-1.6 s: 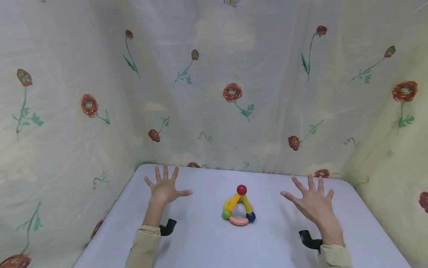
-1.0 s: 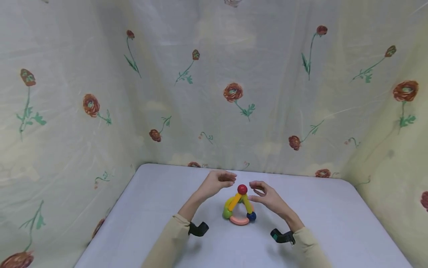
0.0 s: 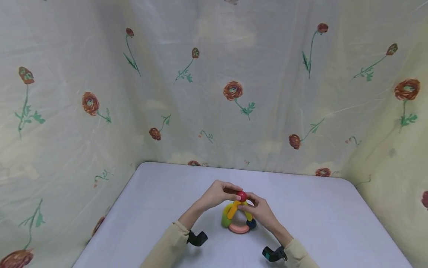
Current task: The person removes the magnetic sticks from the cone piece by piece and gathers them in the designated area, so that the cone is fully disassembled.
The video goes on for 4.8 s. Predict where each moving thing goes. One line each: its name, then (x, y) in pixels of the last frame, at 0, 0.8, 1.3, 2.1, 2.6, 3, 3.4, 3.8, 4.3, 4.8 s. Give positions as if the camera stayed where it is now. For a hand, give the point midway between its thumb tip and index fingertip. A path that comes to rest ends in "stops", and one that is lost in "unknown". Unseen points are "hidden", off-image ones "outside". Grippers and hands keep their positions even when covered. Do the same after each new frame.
red magnetic ball: (242, 197) (241, 199) (241, 198) (241, 197) (239, 196) (233, 186) (230, 179) (228, 184) stops
left hand: (243, 190) (245, 193) (246, 193) (244, 193) (243, 191) (237, 182) (234, 176) (232, 181) (231, 182) (226, 178)

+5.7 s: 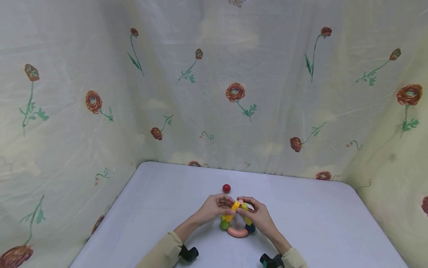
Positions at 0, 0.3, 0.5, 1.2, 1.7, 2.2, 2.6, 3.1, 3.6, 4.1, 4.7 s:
orange straight magnetic stick: (232, 212) (231, 211) (227, 211) (210, 220) (210, 221) (215, 224) (215, 224) hidden hidden hidden hidden
pink straight magnetic stick: (241, 202) (241, 203) (240, 203) (240, 204) (240, 204) (240, 204) (239, 204) (236, 219) (239, 224) stops
yellow straight magnetic stick: (247, 214) (247, 214) (247, 213) (247, 213) (247, 213) (248, 213) (251, 212) (256, 214) (258, 214) (267, 224) (270, 233)
left hand: (238, 202) (237, 202) (232, 200) (214, 214) (217, 213) (239, 199) (244, 201) (241, 215) stops
right hand: (240, 198) (241, 198) (241, 198) (240, 199) (241, 199) (243, 198) (250, 200) (256, 202) (258, 203) (268, 213) (263, 218)

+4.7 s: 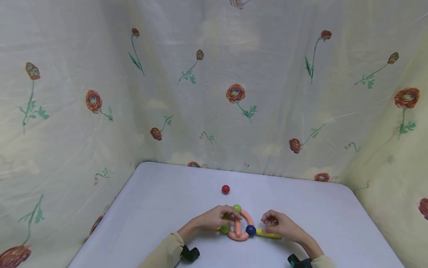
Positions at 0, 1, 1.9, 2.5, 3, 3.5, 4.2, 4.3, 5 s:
orange straight magnetic stick: hidden (212, 226) (204, 210) (206, 196) stops
left hand: (241, 215) (220, 221) (213, 206) (214, 193) (226, 194) (239, 210) (243, 214) stops
right hand: (262, 219) (248, 218) stops

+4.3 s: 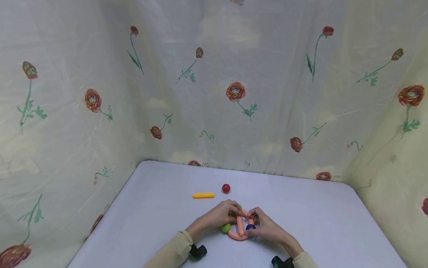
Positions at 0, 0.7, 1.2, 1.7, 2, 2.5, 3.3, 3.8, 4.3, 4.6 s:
pink straight magnetic stick: (239, 224) (240, 220) (239, 216) (222, 205) (207, 203) (203, 206) stops
yellow straight magnetic stick: hidden hidden hidden hidden hidden hidden (265, 233) (265, 231) (266, 232) (278, 219)
left hand: (244, 213) (243, 211) (242, 212) (226, 202) (209, 201) (207, 202) (238, 215) stops
right hand: (248, 217) (248, 217) (248, 217) (249, 217) (248, 217) (248, 217) (258, 224) (259, 224) (260, 225) (271, 211)

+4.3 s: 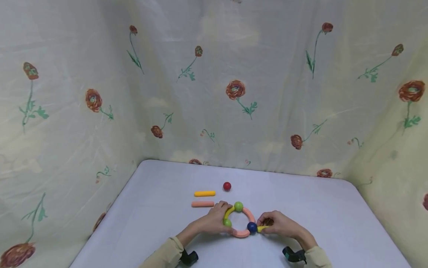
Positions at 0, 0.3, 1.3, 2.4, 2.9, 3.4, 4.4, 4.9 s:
yellow straight magnetic stick: (267, 229) (279, 216) hidden (304, 207) stops
pink curved magnetic stick: (241, 234) (241, 234) (241, 234) (255, 222) (253, 219) (253, 219) (268, 223) (283, 226)
pink curved magnetic stick: (249, 214) (249, 214) (249, 214) (238, 208) (232, 208) stops
yellow curved magnetic stick: (229, 212) (229, 212) (229, 212) (232, 228) (235, 232) stops
green magnetic ball: (227, 223) (227, 223) (227, 223) (247, 232) stops
green magnetic ball: (239, 206) (239, 206) (239, 206) (228, 211) (226, 216) stops
dark blue magnetic ball: (252, 227) (252, 227) (252, 227) (250, 208) (243, 207) stops
left hand: (239, 214) (238, 213) (238, 201) (236, 206) (236, 209) (240, 212) stops
right hand: (261, 222) (272, 208) (281, 191) (252, 203) (249, 203) (253, 208) (269, 210) (283, 213)

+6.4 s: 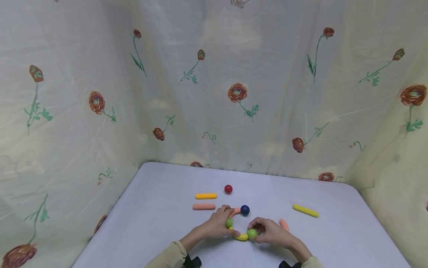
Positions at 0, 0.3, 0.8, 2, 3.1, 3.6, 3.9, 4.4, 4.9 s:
pink curved magnetic stick: (235, 212) (235, 212) (235, 211) (229, 219) (234, 232) stops
yellow curved magnetic stick: (239, 237) (239, 236) (239, 236) (248, 234) (253, 223) (253, 224) (260, 226) (275, 231) (281, 231)
green magnetic ball: (252, 234) (257, 214) (256, 192) (252, 193) stops
green magnetic ball: (229, 223) (229, 223) (229, 223) (233, 230) (245, 232) stops
dark blue magnetic ball: (245, 210) (245, 210) (245, 210) (236, 208) (223, 215) stops
left hand: (241, 216) (241, 215) (241, 215) (235, 211) (244, 226) stops
right hand: (253, 227) (258, 207) (258, 187) (250, 228) (255, 214) (256, 215) (263, 217) (277, 222) (282, 222)

